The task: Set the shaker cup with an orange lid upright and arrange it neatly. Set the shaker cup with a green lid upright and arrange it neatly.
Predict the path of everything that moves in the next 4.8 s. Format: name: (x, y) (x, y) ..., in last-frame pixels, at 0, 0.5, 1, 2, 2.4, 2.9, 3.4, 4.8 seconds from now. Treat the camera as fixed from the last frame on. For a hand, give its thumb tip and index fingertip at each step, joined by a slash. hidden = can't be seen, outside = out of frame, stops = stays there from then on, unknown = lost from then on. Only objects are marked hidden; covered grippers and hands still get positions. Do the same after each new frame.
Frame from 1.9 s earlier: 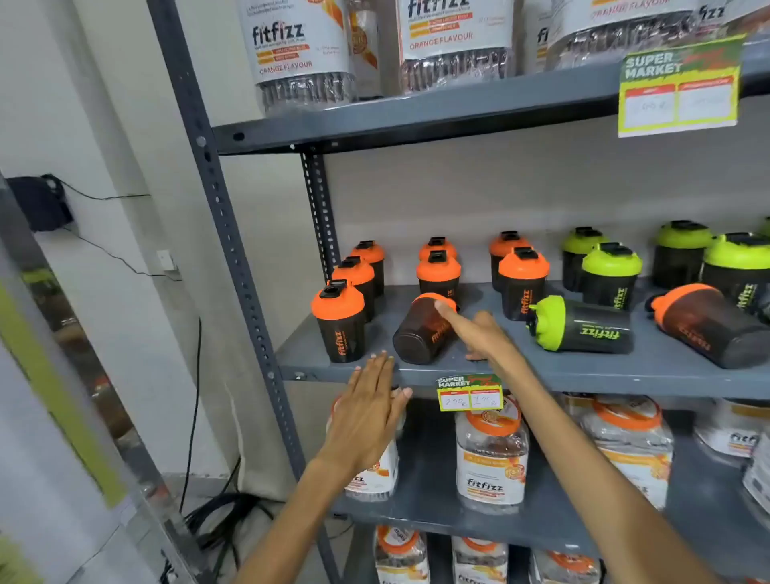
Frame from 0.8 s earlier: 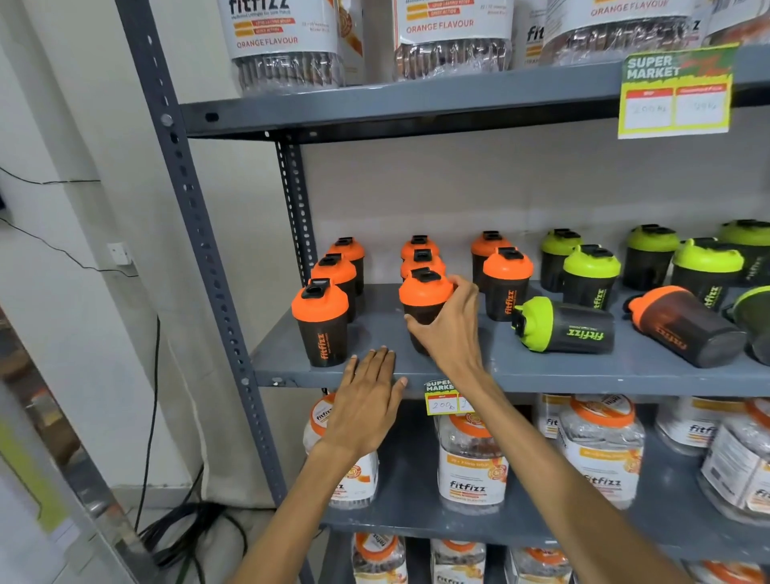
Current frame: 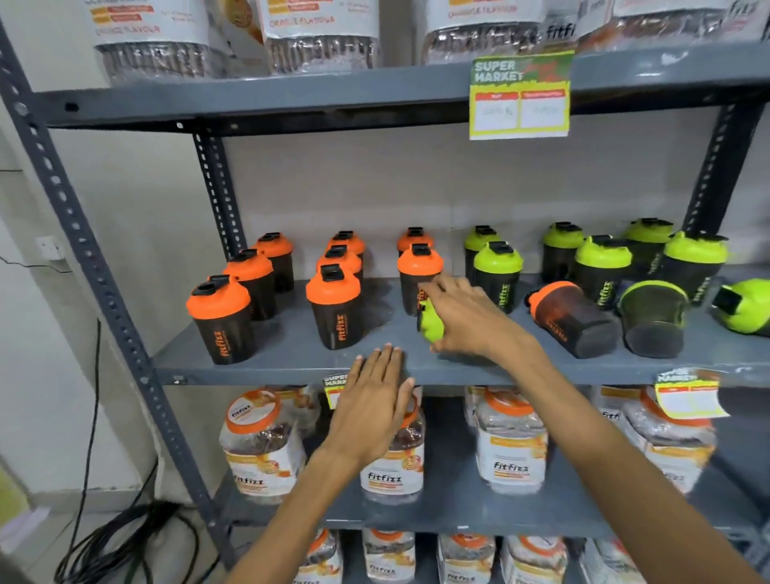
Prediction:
shaker cup with green lid: (455, 320) (453, 315) (490, 303) stops
shaker cup with orange lid: (573, 318) (573, 318) (573, 318) (568, 321) (561, 337) (417, 306) stops
shaker cup with green lid: (653, 318) (653, 318) (653, 318) (653, 318) (653, 318) (653, 318) (653, 318) (656, 299)
left hand: (408, 379)/(399, 347) (424, 359)/(405, 338) (422, 360)/(407, 340) (423, 361)/(406, 339) (420, 363)/(402, 340) (393, 369)/(377, 342) (409, 380)/(397, 357) (595, 348)/(573, 340)
right hand: (432, 349)/(423, 283) (448, 339)/(436, 280) (477, 298)/(504, 259) (547, 327)/(587, 297) (545, 354)/(574, 294) (407, 330)/(433, 281) (465, 377)/(473, 340) (660, 304)/(711, 265)

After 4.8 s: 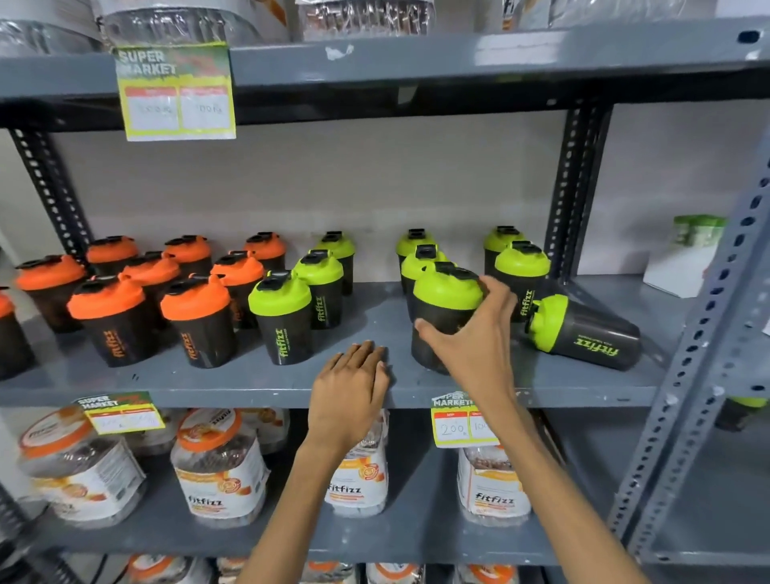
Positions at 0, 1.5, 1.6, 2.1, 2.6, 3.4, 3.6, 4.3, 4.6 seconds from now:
shaker cup with green lid: (584, 332) (543, 314) (537, 316) (538, 315) (536, 310) (546, 312) (546, 312) (547, 314) (545, 319)
left hand: (378, 367)/(377, 356) (384, 365)/(377, 350) (385, 366)/(377, 349) (385, 365)/(378, 345) (485, 323)/(394, 325) (468, 345)/(420, 318) (468, 344)/(417, 320) (466, 344)/(409, 324) (473, 344)/(404, 327)
right hand: (421, 323)/(477, 280) (529, 338)/(555, 284) (522, 325)/(556, 279) (518, 332)/(569, 292) (496, 343)/(575, 314) (523, 350)/(581, 314) (521, 351)/(580, 315) (522, 352)/(580, 318) (519, 356)/(589, 317)

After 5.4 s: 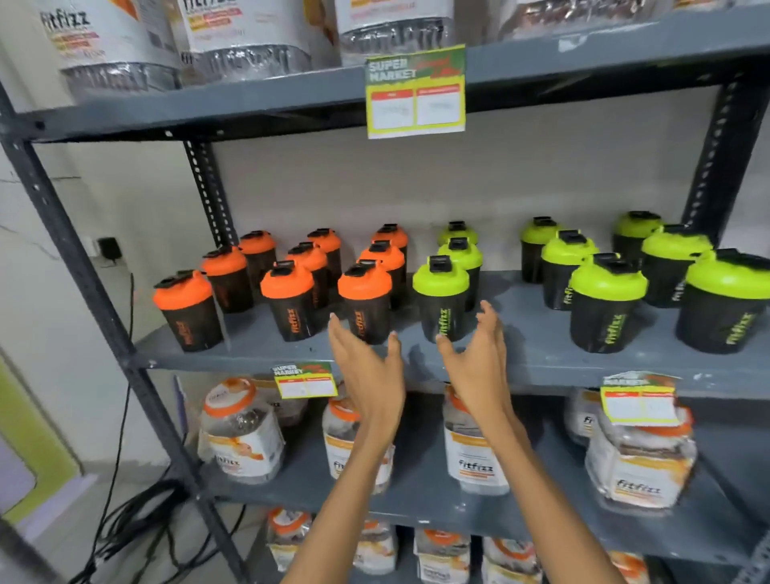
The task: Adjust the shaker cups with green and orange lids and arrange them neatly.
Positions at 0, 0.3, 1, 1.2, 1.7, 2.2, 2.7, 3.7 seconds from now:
shaker cup with green lid: (442, 299) (442, 299) (467, 298) (471, 304) (461, 303) (459, 305) stops
shaker cup with orange lid: (366, 302) (366, 302) (376, 297) (382, 302) (375, 303) (375, 305) stops
shaker cup with orange lid: (189, 311) (189, 311) (189, 311) (189, 311) (189, 311) (189, 311) (189, 311) (218, 307)
left hand: (392, 334)/(333, 316) (395, 320)/(333, 305) (399, 328)/(370, 307) (407, 332)/(374, 307) (399, 332)/(363, 312) (400, 331)/(352, 312) (271, 375)/(250, 356) (208, 334)/(175, 313)
right hand: (440, 337)/(484, 304) (414, 325)/(477, 300) (449, 330)/(492, 303) (453, 337)/(496, 307) (445, 336)/(487, 305) (440, 339)/(487, 306) (358, 363)/(364, 345) (262, 330)/(299, 307)

